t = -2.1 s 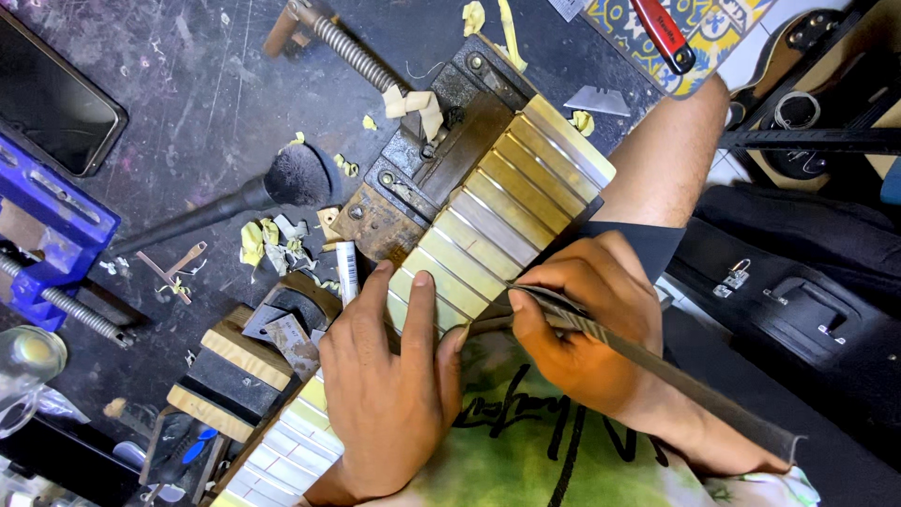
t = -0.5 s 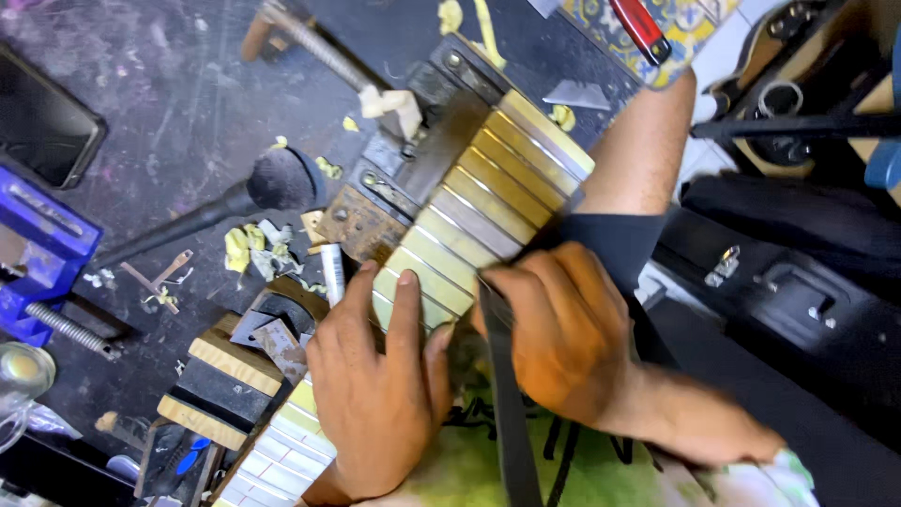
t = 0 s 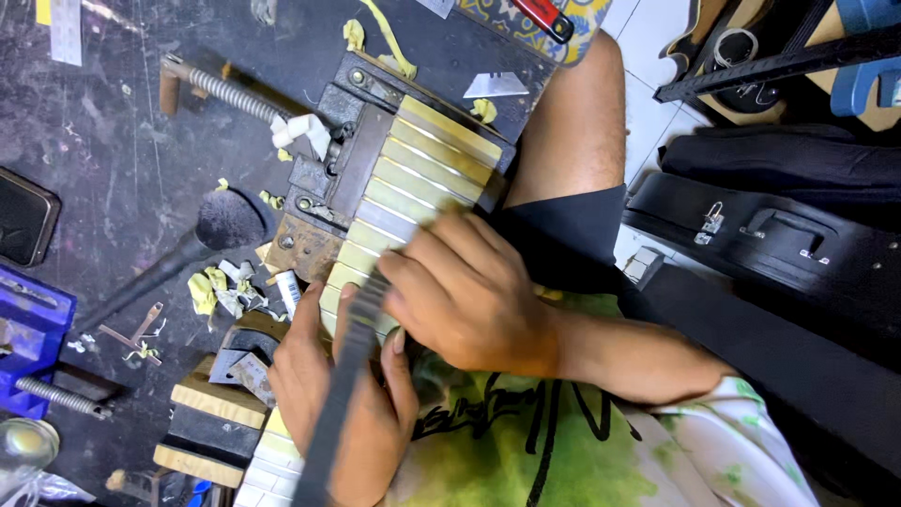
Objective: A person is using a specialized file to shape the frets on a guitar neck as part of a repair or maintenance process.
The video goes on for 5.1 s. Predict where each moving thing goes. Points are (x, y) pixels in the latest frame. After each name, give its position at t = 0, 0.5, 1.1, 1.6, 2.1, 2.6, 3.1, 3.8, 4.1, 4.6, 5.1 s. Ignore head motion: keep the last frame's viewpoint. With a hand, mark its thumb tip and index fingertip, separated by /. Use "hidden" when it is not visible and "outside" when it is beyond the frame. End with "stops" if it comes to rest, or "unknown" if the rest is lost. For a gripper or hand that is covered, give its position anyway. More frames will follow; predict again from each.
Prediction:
dark gray sandpaper strip wrapped over a fret file: (346, 377) (417, 370) (321, 365) (406, 363) (292, 365) (332, 351) (574, 300) (399, 295) (519, 320) (475, 302) (432, 285)
left hand: (394, 338)/(348, 288) (397, 337)/(352, 289) (385, 338)/(355, 288) (395, 334)/(352, 286) (394, 338)/(341, 283) (395, 341)/(321, 289) (393, 336)/(307, 297) (391, 338)/(308, 302) (397, 335)/(311, 296) (395, 338)/(341, 288) (400, 338)/(338, 292)
right hand: (388, 277)/(389, 263) (438, 295)/(429, 275) (370, 251)/(393, 283) (415, 293)/(407, 271) (345, 292)/(363, 261) (360, 273)/(374, 259) (449, 278)/(451, 276) (349, 249)/(380, 246) (416, 267)/(425, 254) (354, 234)/(380, 252) (372, 250)/(388, 249)

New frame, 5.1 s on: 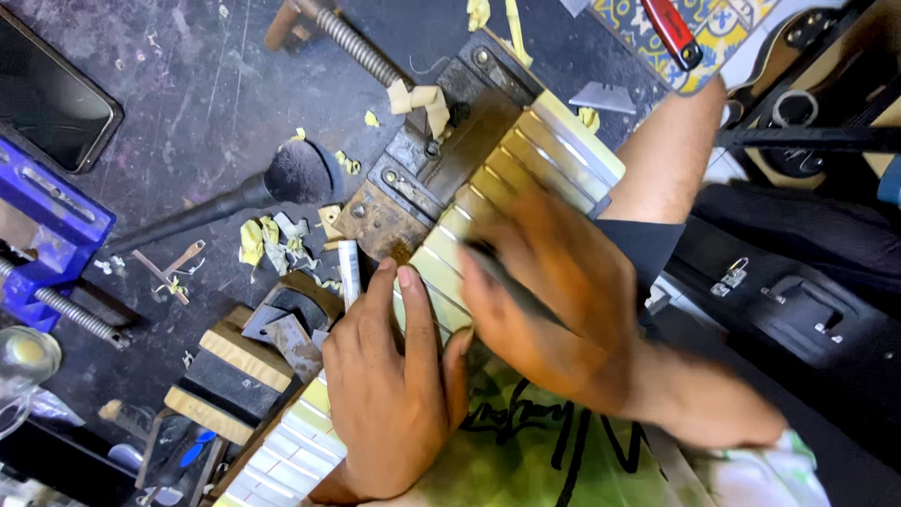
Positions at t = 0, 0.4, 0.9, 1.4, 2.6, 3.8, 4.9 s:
dark gray sandpaper strip wrapped over a fret file: (521, 293) (564, 328) (635, 353) (610, 371) (590, 375) (488, 324) (438, 224)
right hand: (465, 243)/(481, 244) (482, 258)/(494, 249) (518, 285)/(526, 279) (514, 284)/(524, 279) (512, 274)/(518, 281) (450, 246)/(471, 245) (439, 211)/(454, 219)

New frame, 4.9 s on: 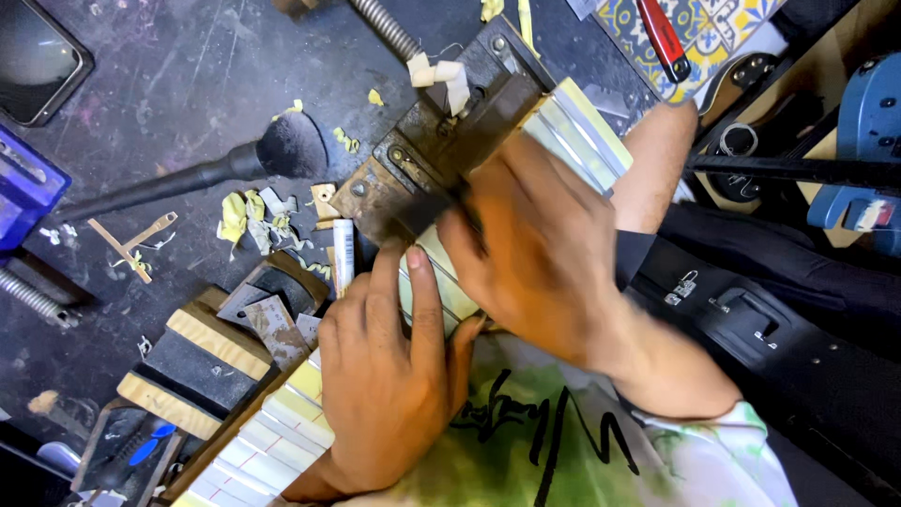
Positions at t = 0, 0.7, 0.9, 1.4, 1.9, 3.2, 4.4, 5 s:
dark gray sandpaper strip wrapped over a fret file: (453, 204) (587, 350) (448, 241) (517, 276) (518, 276) (590, 257) (585, 349) (536, 329)
left hand: (475, 323)/(420, 257) (482, 319)/(424, 256) (480, 325)/(422, 265) (481, 319)/(418, 255) (483, 313)/(422, 260) (420, 331)/(390, 280) (484, 316)/(414, 263) (485, 317)/(424, 252)
right hand: (455, 192)/(472, 199) (518, 262)/(533, 270) (473, 214)/(498, 221) (471, 217)/(482, 224) (462, 224)/(486, 229) (538, 220)/(548, 230) (525, 258)/(546, 266) (503, 234)/(514, 242)

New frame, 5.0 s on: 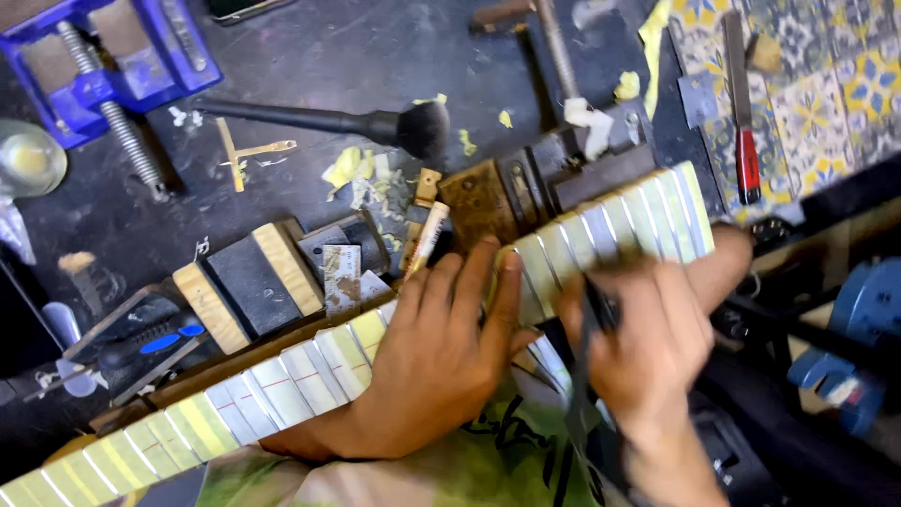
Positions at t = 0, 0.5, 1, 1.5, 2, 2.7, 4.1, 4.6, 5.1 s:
dark gray sandpaper strip wrapped over a fret file: (583, 359) (548, 305) (519, 234) (819, 328) (822, 357) (745, 394) (630, 370) (658, 385) (625, 350)
left hand: (542, 333)/(512, 256) (491, 310)/(515, 259) (539, 329)/(513, 264) (551, 322)/(521, 252) (541, 318)/(581, 255) (569, 313)/(554, 218) (574, 299)/(531, 212) (564, 307)/(529, 209) (547, 314)/(526, 213)
right hand: (582, 268)/(590, 278) (603, 267)/(580, 258) (562, 233)/(584, 235) (694, 270)/(708, 280) (686, 295)/(695, 303) (641, 313)/(641, 308) (584, 288)/(596, 287) (600, 313)/(611, 310) (585, 263)/(590, 263)

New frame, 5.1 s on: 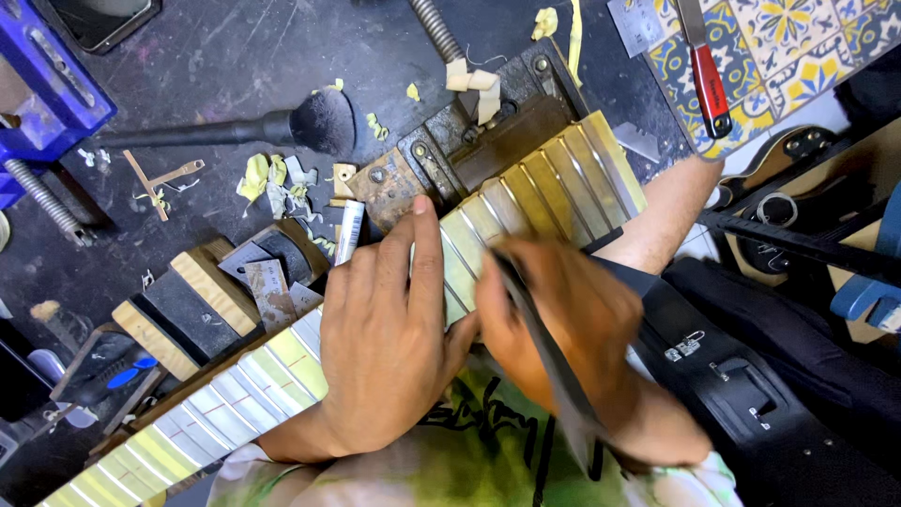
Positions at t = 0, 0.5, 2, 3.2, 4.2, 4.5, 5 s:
dark gray sandpaper strip wrapped over a fret file: (542, 342) (475, 214) (631, 382) (622, 466) (499, 472) (469, 435) (480, 432)
left hand: (481, 303)/(423, 202) (476, 298)/(428, 205) (500, 294)/(428, 206) (519, 408)/(512, 379) (492, 448)/(486, 374) (476, 430)/(484, 368) (476, 424)/(480, 366)
right hand: (491, 250)/(499, 248) (457, 202)/(488, 217) (557, 333)/(568, 332) (531, 386)/(541, 383) (496, 446)/(502, 381) (480, 465)/(501, 369) (513, 432)/(500, 378)

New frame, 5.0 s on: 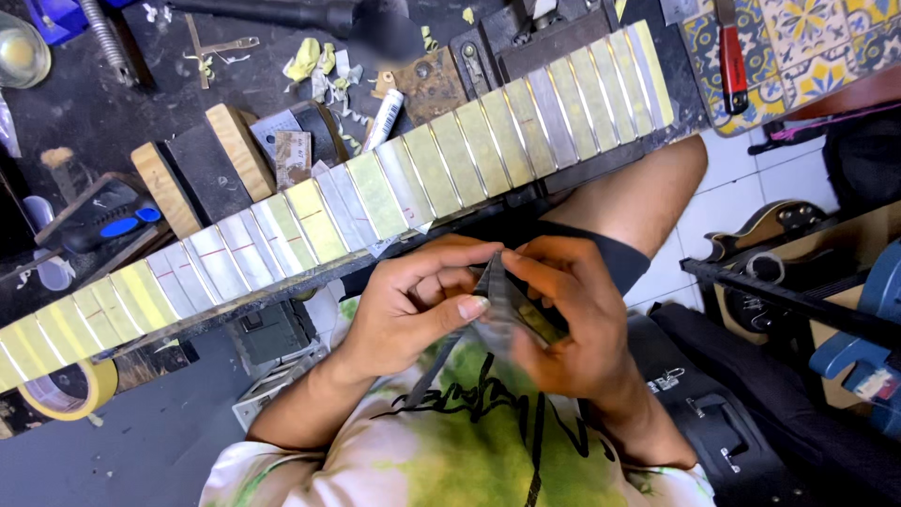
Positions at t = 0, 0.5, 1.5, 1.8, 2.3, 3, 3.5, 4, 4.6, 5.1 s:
dark gray sandpaper strip wrapped over a fret file: (479, 310) (536, 288) (510, 341) (512, 339) (596, 335) (585, 318) (611, 314) (610, 298) (621, 270) (571, 258)
left hand: (476, 301)/(489, 248) (482, 292)/(493, 273) (460, 303)/(495, 279) (464, 328)/(496, 279) (477, 295)/(484, 263) (478, 302)/(491, 312) (504, 338)/(498, 314) (485, 295)/(487, 289) (402, 218)/(381, 182) (434, 204)/(414, 151)
right hand: (512, 315)/(509, 253) (518, 276)/(502, 261) (501, 331)/(491, 296) (510, 306)/(505, 292) (520, 296)/(499, 268) (501, 323)/(508, 288) (525, 333)/(519, 334) (500, 305)/(498, 289) (523, 193)/(533, 193) (512, 174)/(524, 179)

